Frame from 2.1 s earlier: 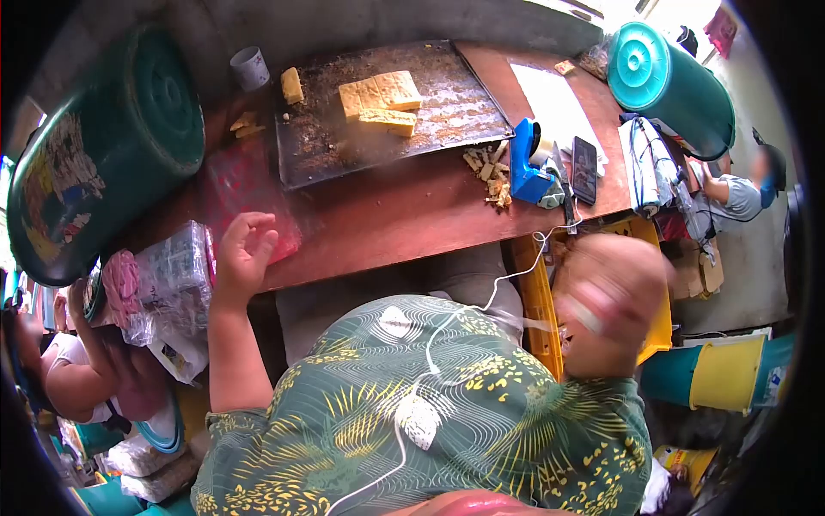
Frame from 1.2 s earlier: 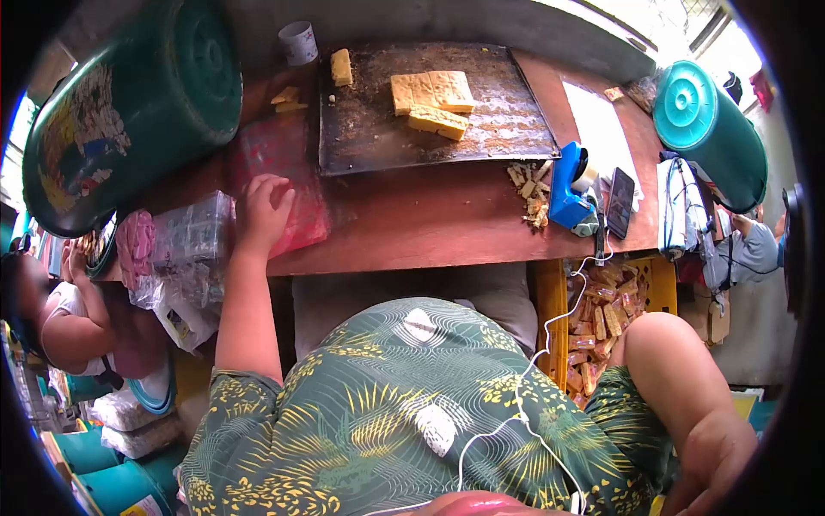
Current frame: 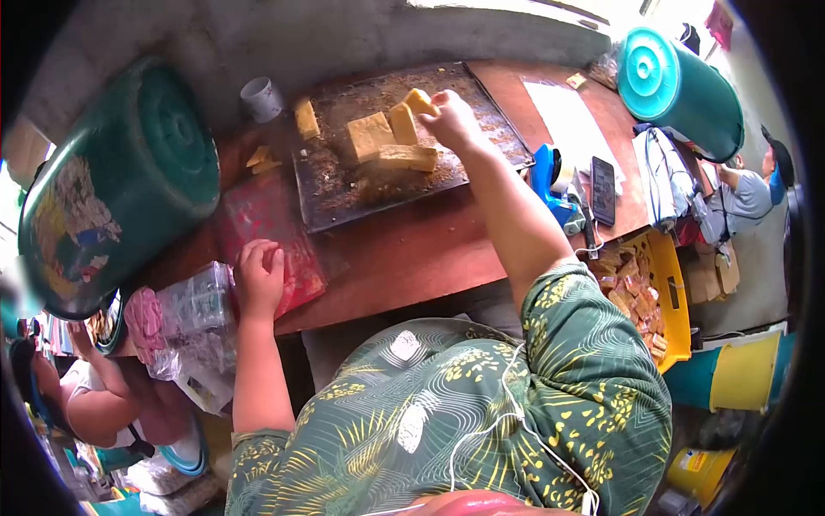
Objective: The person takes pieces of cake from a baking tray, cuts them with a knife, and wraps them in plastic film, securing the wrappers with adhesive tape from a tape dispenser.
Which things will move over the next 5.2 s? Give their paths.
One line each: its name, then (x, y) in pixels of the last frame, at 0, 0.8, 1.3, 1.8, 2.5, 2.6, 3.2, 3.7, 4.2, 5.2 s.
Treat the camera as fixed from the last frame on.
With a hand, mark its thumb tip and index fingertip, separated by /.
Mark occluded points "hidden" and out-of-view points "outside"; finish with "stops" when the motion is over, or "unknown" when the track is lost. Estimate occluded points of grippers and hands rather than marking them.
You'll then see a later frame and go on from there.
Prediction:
yellow cake bar: (420, 102) (457, 118) (503, 214) (505, 220) (421, 252) (422, 255) (429, 259) (428, 256) (426, 261) (427, 267)
clear plastic wrapper with red print: hidden hidden (270, 248) (445, 247) (420, 249) (421, 250) (432, 250) (428, 256) (425, 258) (427, 267)
left hand: (278, 252)/(273, 247) (281, 252)/(272, 258) (259, 244)/(264, 246) (449, 314)/(447, 279) (402, 292)/(381, 254) (399, 265)/(378, 228) (417, 252)/(425, 235) (417, 262)/(426, 229) (390, 260)/(396, 255) (391, 286)/(392, 283)
right hand: (419, 117)/(436, 100) (459, 126)/(469, 106) (520, 214)/(500, 206) (517, 225)/(503, 211) (432, 266)/(426, 227) (436, 281)/(434, 235) (447, 263)/(449, 256) (442, 264)/(444, 258) (458, 243)/(452, 245) (469, 273)/(463, 273)

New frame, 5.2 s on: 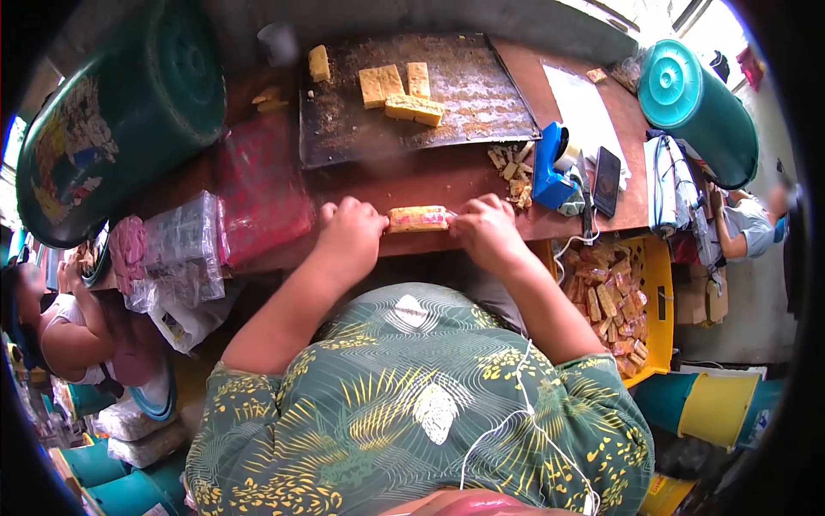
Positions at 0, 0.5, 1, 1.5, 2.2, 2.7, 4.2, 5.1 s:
yellow cake bar: (418, 219) (425, 188) (421, 220) (421, 221) (419, 218) (431, 227) stops
clear plastic wrapper with red print: (418, 219) (423, 192) (422, 220) (421, 221) (419, 218) (434, 229) stops
left hand: (379, 233)/(379, 231) (400, 191)/(405, 184) (425, 247)/(418, 196) (426, 246)/(418, 196) (417, 238)/(418, 197) (411, 235)/(410, 216) (415, 240)/(414, 222) (415, 240)/(414, 223)
right hand: (460, 232)/(453, 232) (432, 251)/(454, 197) (456, 238)/(455, 218) (570, 164)/(558, 173) (424, 261)/(430, 244) (570, 170)/(589, 165) (570, 171)/(569, 168) (574, 178)/(578, 170)

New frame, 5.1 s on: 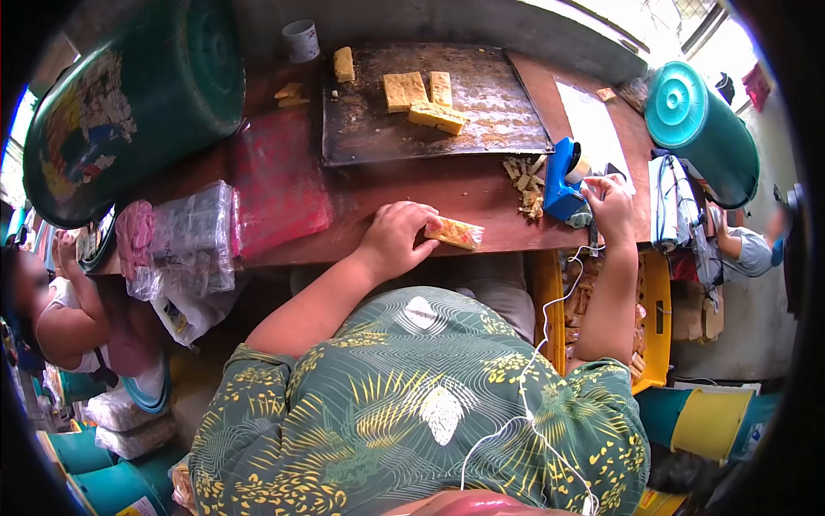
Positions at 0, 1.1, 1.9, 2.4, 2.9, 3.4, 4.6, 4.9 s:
left hand: (433, 242)/(432, 226) (434, 243)/(433, 226) (435, 244)/(436, 229) (436, 248)/(437, 231) (435, 250)/(435, 225) (433, 253)/(429, 229) (425, 430)/(483, 414) (455, 449)/(523, 415)
right hand: (584, 192)/(588, 184) (594, 198)/(595, 197) (572, 208)/(571, 216) (573, 210)/(572, 215) (566, 203)/(561, 208) (458, 241)/(484, 233) (658, 249)/(671, 194) (629, 228)/(628, 184)

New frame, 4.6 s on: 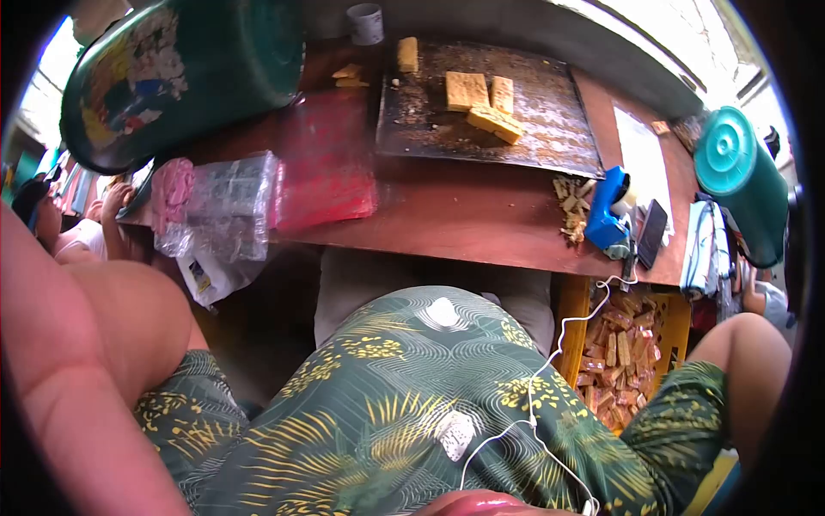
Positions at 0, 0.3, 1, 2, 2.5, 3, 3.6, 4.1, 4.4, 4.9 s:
yellow cake bar: (501, 94) (501, 94) (501, 94) (571, 164) (494, 204) (481, 212) (481, 212) (483, 216) stops
clear plastic wrapper with red print: hidden hidden hidden (433, 125) (469, 216) (479, 209) (485, 202) (482, 216) (484, 210) (483, 218)
left hand: (447, 444)/(509, 439) (473, 467)/(546, 446) (343, 127)/(331, 106) (473, 198)/(469, 198) (447, 245)/(438, 202) (452, 221)/(441, 184) (465, 189)/(474, 177) (476, 213)/(494, 181) (447, 201)/(457, 188) (449, 214)/(443, 207)
right hand: (691, 303)/(713, 250) (668, 276)/(676, 231) (524, 73)/(525, 70) (585, 181)/(569, 160) (501, 229)/(506, 193) (494, 234)/(503, 191) (507, 228)/(510, 219) (496, 225)/(501, 215) (520, 214)/(523, 208) (508, 227)/(515, 220)

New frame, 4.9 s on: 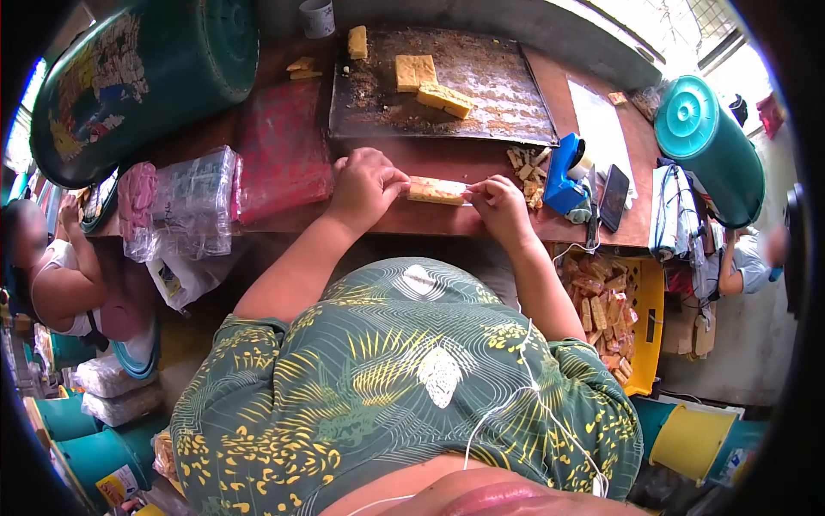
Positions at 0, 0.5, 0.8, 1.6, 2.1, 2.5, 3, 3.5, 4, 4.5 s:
yellow cake bar: (437, 191) (433, 198) (434, 193) (444, 200) (445, 204) (444, 202) (443, 194) (477, 199) hidden hidden
yellow cake bar: (443, 99) (443, 99) (443, 99) (443, 99) (443, 99) (443, 99) (443, 99) (443, 99) (443, 99) (480, 92)
clear plastic wrapper with red print: (438, 191) (434, 199) (435, 193) (446, 200) (446, 204) (444, 201) (443, 194) (480, 201) hidden hidden
left hand: (403, 189)/(397, 183) (391, 207)/(395, 202) (400, 185)/(395, 185) (444, 227)/(448, 180) (443, 225)/(448, 180) (443, 226)/(444, 177) (441, 207)/(446, 164) (409, 160)/(414, 149) (300, 148)/(287, 151) (289, 140)/(285, 142)
right hand: (464, 198)/(470, 191) (474, 214)/(464, 206) (470, 199)/(463, 198) (457, 221)/(456, 207) (583, 170)/(574, 181) (562, 202)/(564, 215) (442, 212)/(457, 188) (484, 211)/(494, 190) (530, 141)/(537, 122) (488, 90)/(480, 92)

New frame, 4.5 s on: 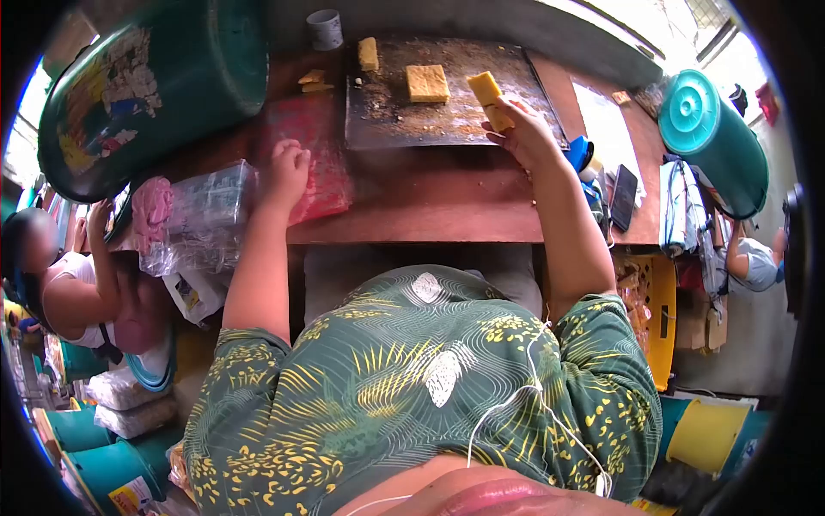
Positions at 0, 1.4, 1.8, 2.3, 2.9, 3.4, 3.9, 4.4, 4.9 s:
yellow cake bar: (491, 101) (452, 191) (455, 191) (455, 191) (463, 208) stops
clear plastic wrapper with red print: (313, 161) (447, 195) (452, 195) (449, 211) (465, 195) (459, 210) stops
left hand: (305, 153)/(301, 154) (429, 216)/(414, 179) (438, 146)/(430, 142) (421, 163)/(417, 152) (455, 184)/(460, 172) (461, 213)/(476, 176) (432, 203)/(435, 198) (421, 209)/(413, 205) (425, 221)/(429, 218)
right hand: (499, 98)/(491, 100) (462, 207)/(461, 170) (468, 238)/(466, 230) (477, 250)/(480, 244) (487, 212)/(486, 205) (474, 217)/(478, 209) (495, 210)/(490, 209) (493, 221)/(499, 216) (492, 234)/(487, 228)

